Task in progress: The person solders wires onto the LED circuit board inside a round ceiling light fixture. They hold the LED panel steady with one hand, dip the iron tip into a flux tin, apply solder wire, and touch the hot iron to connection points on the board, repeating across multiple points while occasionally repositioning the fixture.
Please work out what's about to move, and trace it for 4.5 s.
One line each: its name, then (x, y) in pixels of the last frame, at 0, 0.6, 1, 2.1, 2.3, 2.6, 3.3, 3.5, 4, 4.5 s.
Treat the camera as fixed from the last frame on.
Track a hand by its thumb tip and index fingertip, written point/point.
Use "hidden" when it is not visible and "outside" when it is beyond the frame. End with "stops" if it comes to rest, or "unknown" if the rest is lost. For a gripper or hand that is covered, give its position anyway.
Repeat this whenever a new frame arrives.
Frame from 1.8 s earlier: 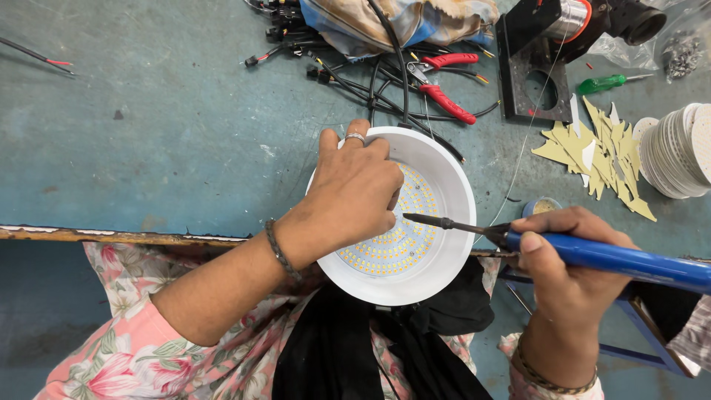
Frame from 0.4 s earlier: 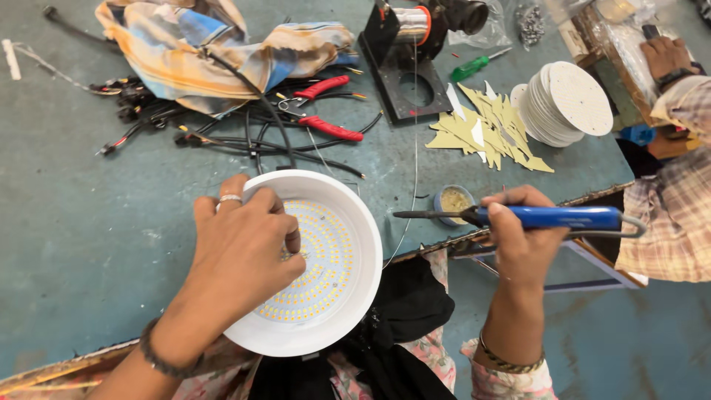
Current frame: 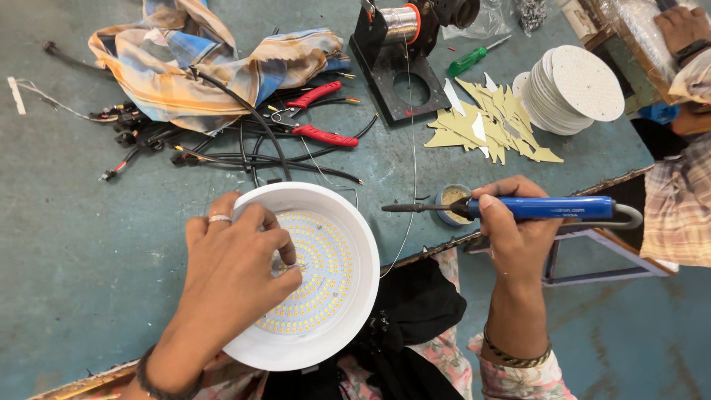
blue-handled soldering iron: (500, 208) (465, 206) (460, 195) (455, 192) (460, 196) (510, 194) (481, 186) (460, 231) (411, 253) (403, 249)
round white LED light fixture: (287, 276) (271, 283) (269, 281) (267, 278) (266, 278) (267, 279) (262, 279) (269, 273) stops
left hand: (293, 273)/(286, 257) (278, 283)/(270, 264) (272, 281)/(267, 261) (272, 279)/(266, 260) (270, 279)/(264, 259) (266, 277)/(261, 262) (260, 275)/(256, 263) (253, 273)/(247, 268) (254, 269)/(247, 260) (251, 266)/(248, 256)
right hand: (485, 198)/(481, 197) (446, 201)/(444, 199) (442, 190)/(439, 188) (434, 183)/(434, 185) (440, 189)/(438, 188) (509, 178)/(496, 186) (504, 168)/(485, 176) (484, 216)/(466, 221) (389, 246)/(395, 244) (379, 243)/(385, 240)

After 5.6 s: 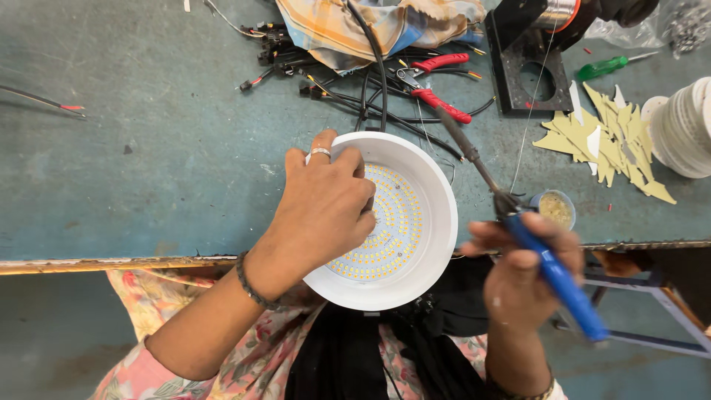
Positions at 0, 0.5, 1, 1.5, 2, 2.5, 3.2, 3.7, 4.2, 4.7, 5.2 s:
blue-handled soldering iron: (520, 229) (479, 209) (487, 199) (487, 197) (486, 198) (487, 198) (582, 243) (435, 208) (430, 200) (418, 206) (648, 234)
round white LED light fixture: (372, 221) (381, 229) (390, 231) (393, 229) (391, 229) stops
left hand: (361, 212)/(353, 204) (373, 233)/(363, 218) (362, 246)/(368, 233) (378, 242)/(386, 238) (390, 237)/(391, 233) (384, 239)/(383, 231) (375, 235)/(374, 231) (379, 234)/(377, 225) (368, 224)/(374, 207) (376, 222)/(378, 204) (382, 231)/(376, 221)
right hand: (527, 260)/(532, 219) (439, 243)/(477, 211) (447, 237)/(484, 206) (449, 236)/(486, 201) (448, 235)/(484, 203) (447, 237)/(483, 206) (511, 258)/(579, 254) (422, 268)/(431, 224) (419, 260)/(424, 209) (411, 265)/(415, 213) (546, 245)/(630, 241)

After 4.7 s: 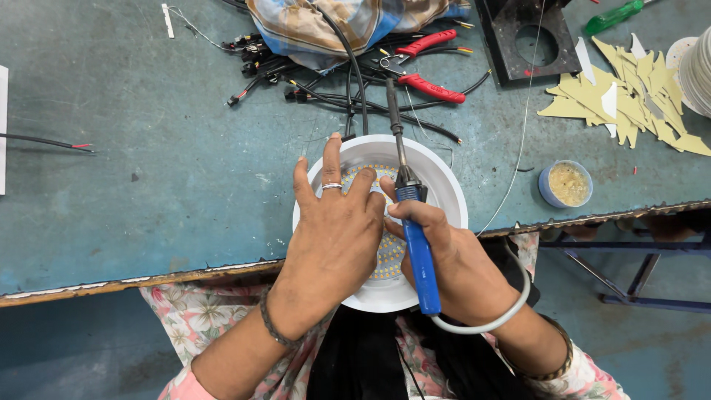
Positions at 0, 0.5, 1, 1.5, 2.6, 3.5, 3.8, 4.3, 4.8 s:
blue-handled soldering iron: (409, 198) (659, 197) (626, 189) (561, 201) (458, 187) (454, 183) (454, 181) (461, 178) (624, 173)
round white LED light fixture: (380, 222) (381, 224) (357, 231) (374, 227) (375, 223) (377, 222) stops
small blue flux tin: (565, 184) (565, 184) (565, 184) (470, 237) (405, 221) (401, 218) (399, 214) (402, 213) (509, 185)
left hand: (369, 219)/(370, 200) (377, 227)/(370, 217) (368, 231)/(363, 222) (376, 229)/(366, 218) (366, 226)/(362, 215) (369, 226)/(364, 215) (368, 225)/(363, 216) (366, 225)/(361, 216) (376, 220)/(367, 215)
right hand: (411, 258)/(403, 205) (551, 222)/(637, 208) (528, 217)/(610, 189) (456, 274)/(537, 229) (401, 252)/(431, 209) (399, 251)/(428, 208) (398, 244)/(428, 204) (400, 244)/(433, 204) (491, 227)/(583, 195)

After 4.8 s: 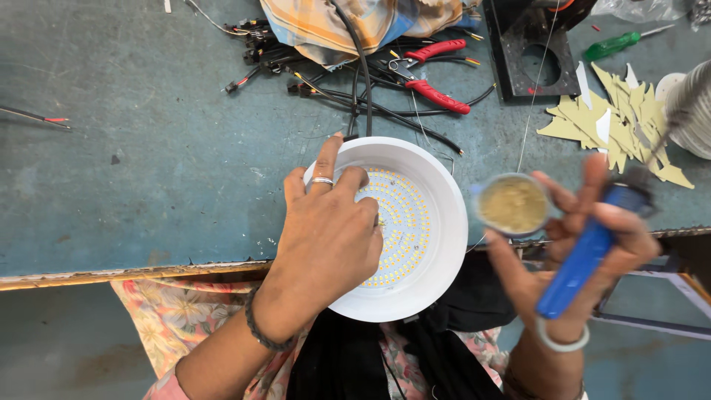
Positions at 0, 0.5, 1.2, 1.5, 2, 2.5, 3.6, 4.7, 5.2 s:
blue-handled soldering iron: (622, 202) (642, 254) (613, 253) (618, 285) (580, 284) (554, 249) (565, 277) (526, 272) (541, 271)
round white LED light fixture: (378, 229) (380, 232) (376, 232) (374, 233) (361, 235) (353, 235) (375, 229) stops
small blue flux tin: (512, 204) (588, 221) (577, 215) stops
left hand: (372, 225)/(363, 220) (375, 231)/(367, 228) (373, 232)/(364, 232) (375, 231)/(365, 233) (369, 236)/(358, 232) (362, 238)/(354, 231) (369, 234)/(363, 229) stops
right hand: (486, 242)/(582, 221) (554, 235)/(645, 238) (540, 231)/(635, 234) (553, 250)/(630, 254) (590, 296)/(572, 263) (534, 228)/(530, 221) (584, 282)/(574, 279) (482, 255)/(484, 247) (499, 252)/(500, 245)

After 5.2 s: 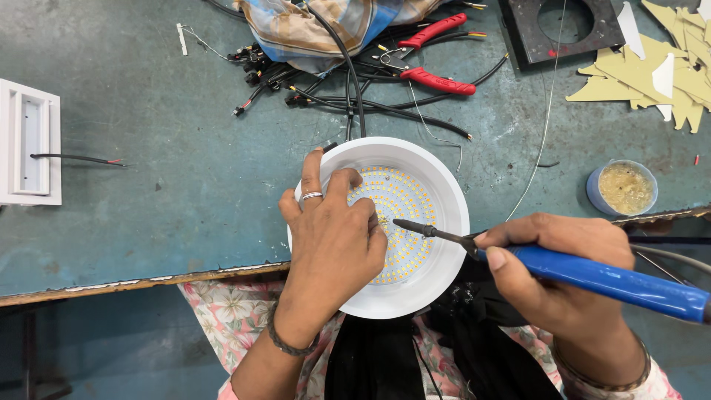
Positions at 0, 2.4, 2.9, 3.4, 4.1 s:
blue-handled soldering iron: (544, 263) outside outside outside outside
blue and beige checked cloth: (328, 31) (123, 108) (156, 27) (214, 2) outside
left hand: (372, 232)/(367, 225) (141, 167)/(124, 148) (148, 82)/(129, 52) unknown
right hand: (494, 245)/(496, 237) outside outside outside outside

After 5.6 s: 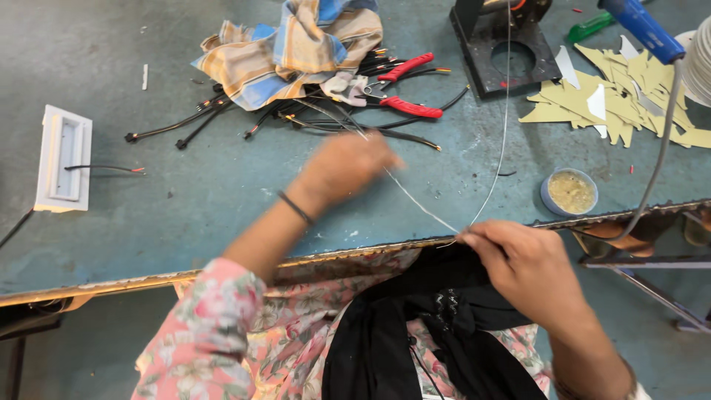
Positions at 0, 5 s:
loose length of solder wire: (400, 187) (449, 48)
left hand: (383, 164)/(390, 160) outside
right hand: (469, 235)/(468, 231) (409, 193)/(421, 154)

